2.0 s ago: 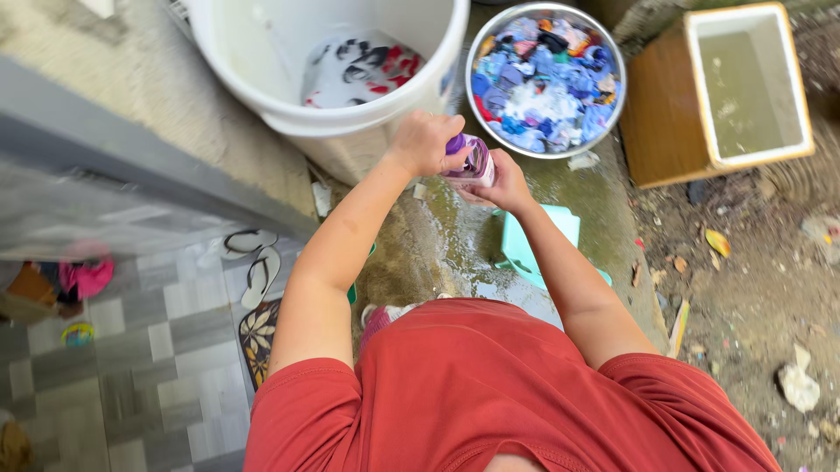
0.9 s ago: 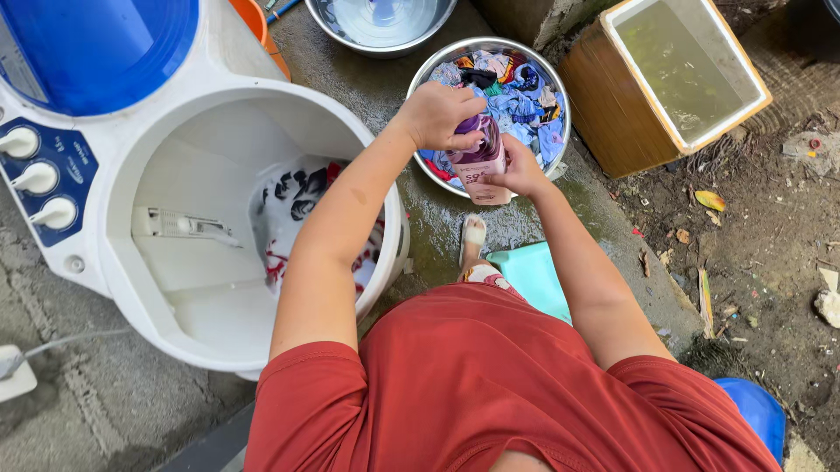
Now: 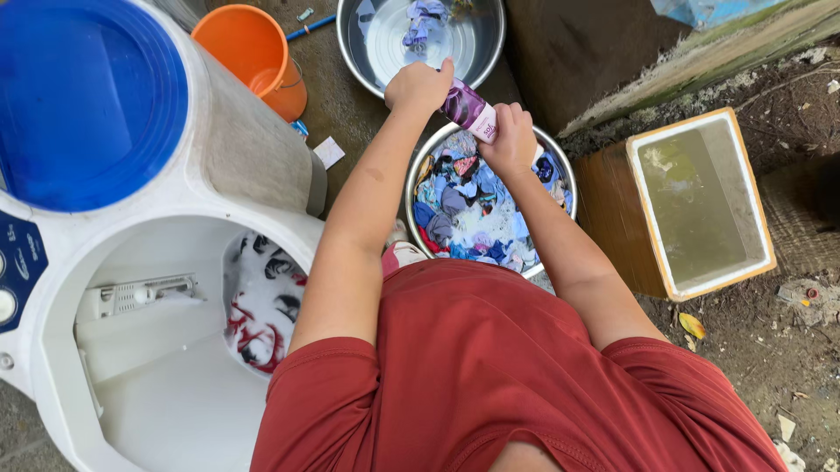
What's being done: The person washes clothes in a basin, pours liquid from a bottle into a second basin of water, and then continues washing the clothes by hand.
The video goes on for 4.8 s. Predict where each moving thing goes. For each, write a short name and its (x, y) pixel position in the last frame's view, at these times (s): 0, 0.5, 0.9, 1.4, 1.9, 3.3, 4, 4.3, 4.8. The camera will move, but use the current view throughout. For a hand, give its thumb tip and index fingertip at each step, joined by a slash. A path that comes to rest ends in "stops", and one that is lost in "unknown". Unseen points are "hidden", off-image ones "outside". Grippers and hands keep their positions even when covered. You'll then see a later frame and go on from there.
purple and pink fabric softener bottle: (471, 111) (432, 76) (419, 26) (434, 20) outside (481, 36) (490, 35) stops
purple bottle cap: hidden hidden hidden hidden outside (431, 13) (420, 17) (415, 18) (413, 25)
small light blue garment: (424, 24) (424, 24) (424, 24) (424, 24) (424, 24) (424, 24) outside outside outside
left hand: (443, 61)/(424, 82) (430, 34)/(417, 18) outside outside outside (440, 3)/(435, 15) (402, 3)/outside (417, 2)/(415, 7) (416, 11)/(417, 19)
right hand: (483, 135)/(494, 112) (434, 109)/(446, 71) (412, 58)/(432, 33) (435, 48)/(451, 27) (445, 20)/outside (478, 47)/(481, 28) (486, 43)/(484, 30) stops

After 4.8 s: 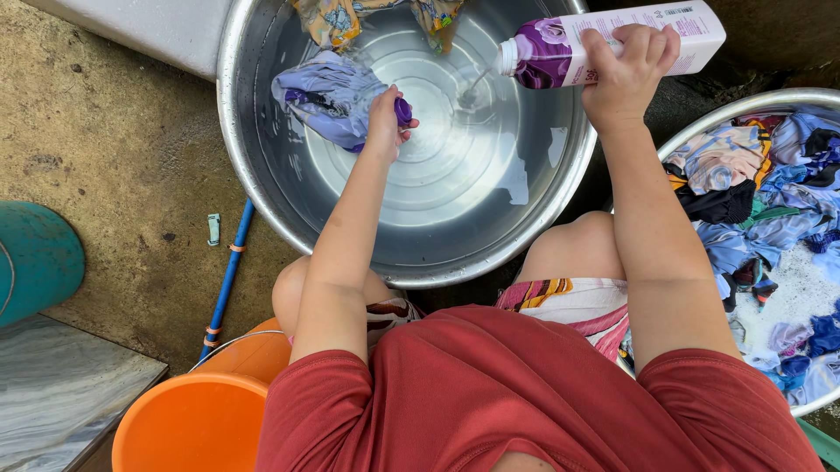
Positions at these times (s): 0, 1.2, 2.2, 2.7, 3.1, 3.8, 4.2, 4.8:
purple and pink fabric softener bottle: (612, 47) (611, 44) (534, 81) (500, 87) (453, 109) (429, 97) (420, 96) (422, 104)
purple bottle cap: (402, 111) (405, 113) (440, 72) (445, 73) (441, 59) (393, 58) (380, 53) (387, 61)
left hand: (392, 87)/(399, 95) (395, 87)/(403, 97) (429, 53)/(439, 54) (480, 82)/(452, 49) (467, 63)/(437, 40) (424, 49)/(391, 32) (413, 43)/(375, 26) (420, 51)/(376, 32)
right hand: (603, 70)/(590, 48) (602, 68)/(591, 45) (538, 94)/(532, 64) (507, 114)/(511, 70) (460, 141)/(464, 80) (474, 168)/(484, 139) (529, 151)/(541, 136) (464, 214)/(464, 200)

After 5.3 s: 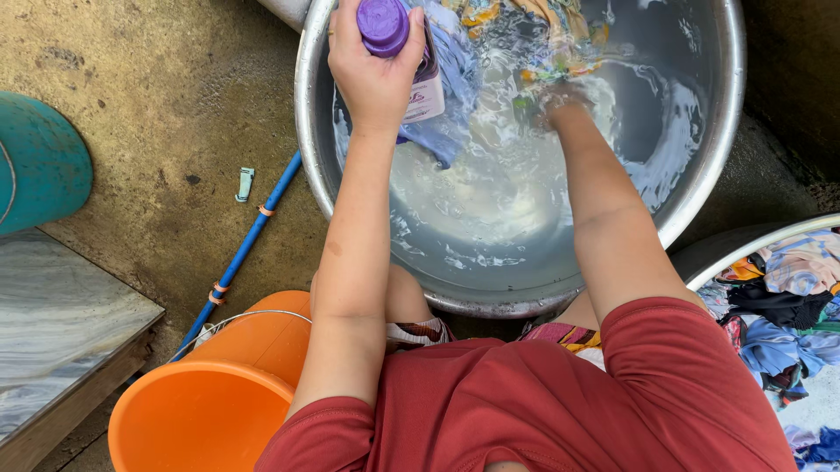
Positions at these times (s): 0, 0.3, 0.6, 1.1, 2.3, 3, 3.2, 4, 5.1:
purple and pink fabric softener bottle: (420, 76) (424, 74) (419, 76) (406, 90) (427, 105) (442, 105) (484, 114) (520, 68) (568, 35)
purple bottle cap: (382, 22) (388, 23) (385, 22) (367, 33) (389, 45) (418, 43) (465, 49) (411, 34) (372, 1)
small light blue garment: (444, 105) (429, 131) (418, 161) (462, 201) (454, 165) (470, 175) stops
small yellow patterned garment: (541, 37) (501, 36) (477, 57) (467, 148) (515, 203) stops
left hand: (420, 12)/outside (425, 10)/outside (422, 12)/outside (408, 21)/outside (428, 33)/(385, 16) (454, 40)/(413, 13) (498, 49)/(467, 24) (400, 0)/(393, 19) outside
right hand: (526, 121)/(538, 99) (450, 98)/(455, 76) (421, 167)/(421, 153) (528, 132)/(531, 127) (462, 187)/(460, 180) (516, 147)/(513, 117) (476, 152)/(498, 76) (516, 105)/(528, 52) (566, 49)/(558, 26)

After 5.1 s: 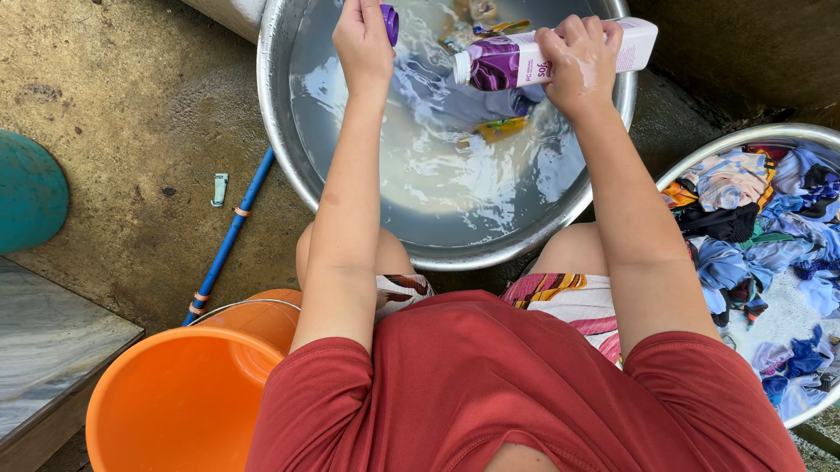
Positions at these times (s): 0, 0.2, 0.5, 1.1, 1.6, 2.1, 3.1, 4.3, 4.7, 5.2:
purple and pink fabric softener bottle: (554, 55) (554, 51) (551, 46) (523, 51) (522, 52) (495, 98) (403, 64) (387, 57) (369, 3) outside
purple bottle cap: (388, 25) (387, 22) (385, 18) (434, 29) (437, 22) (416, 3) outside outside outside outside
left hand: outside/(383, 10) outside/(381, 8) outside/(379, 5) outside/(419, 15) outside/(429, 5) (460, 35)/(455, 32) outside outside outside outside
right hand: (554, 69)/(545, 47) (555, 64)/(544, 44) (553, 60)/(542, 41) (511, 79)/(529, 34) (511, 74)/(524, 31) (494, 126)/(491, 77) (405, 92)/(398, 38) (390, 79)/(381, 15) (369, 44)/outside outside/(381, 23)

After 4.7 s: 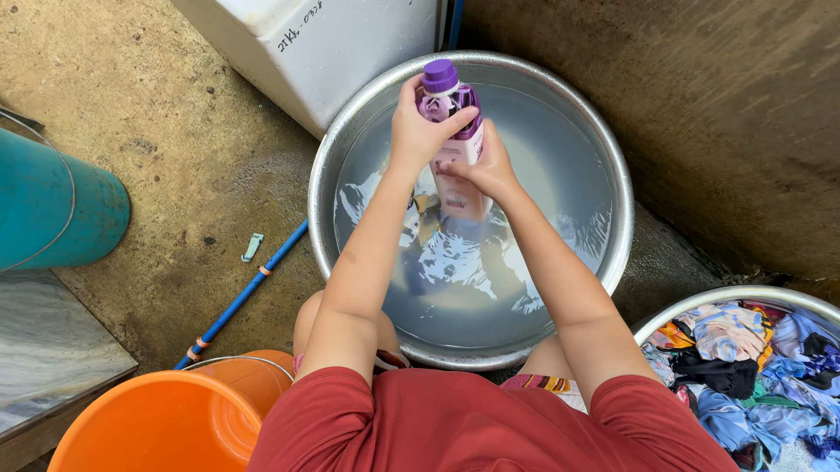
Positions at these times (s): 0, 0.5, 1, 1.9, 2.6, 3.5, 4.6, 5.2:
purple and pink fabric softener bottle: (454, 147) (441, 103) (417, 87) outside outside stops
purple bottle cap: (440, 75) (377, 15) (393, 3) hidden hidden hidden hidden hidden
left hand: (468, 113)/(434, 79) (403, 58)/(375, 19) outside (374, 58)/(369, 51) (421, 83)/(411, 70) outside/(655, 442) unknown
right hand: (443, 173)/(458, 130) (499, 150)/(455, 162) (491, 137)/(456, 140) outside (455, 30)/(459, 16) outside unknown

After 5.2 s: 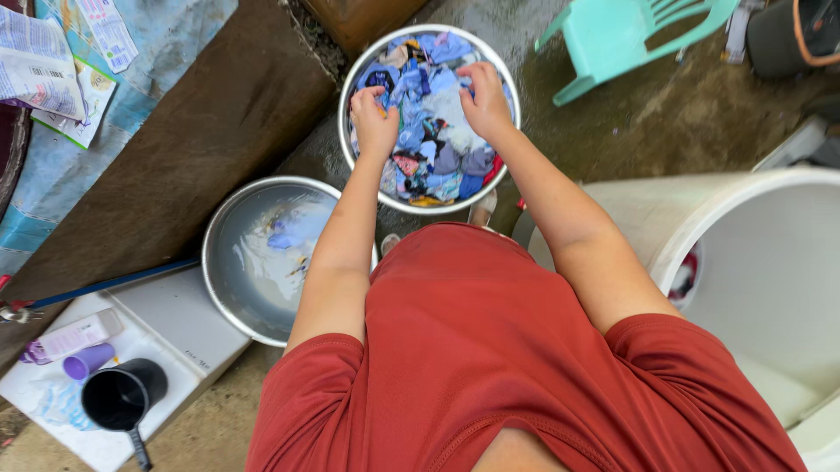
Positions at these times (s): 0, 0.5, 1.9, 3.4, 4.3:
left hand: (393, 109)/(382, 91) (430, 73)/(416, 56) (414, 44)/(398, 47) (539, 9)/(525, 16) outside
right hand: (464, 95)/(462, 75) (495, 48)/(492, 27) outside outside outside

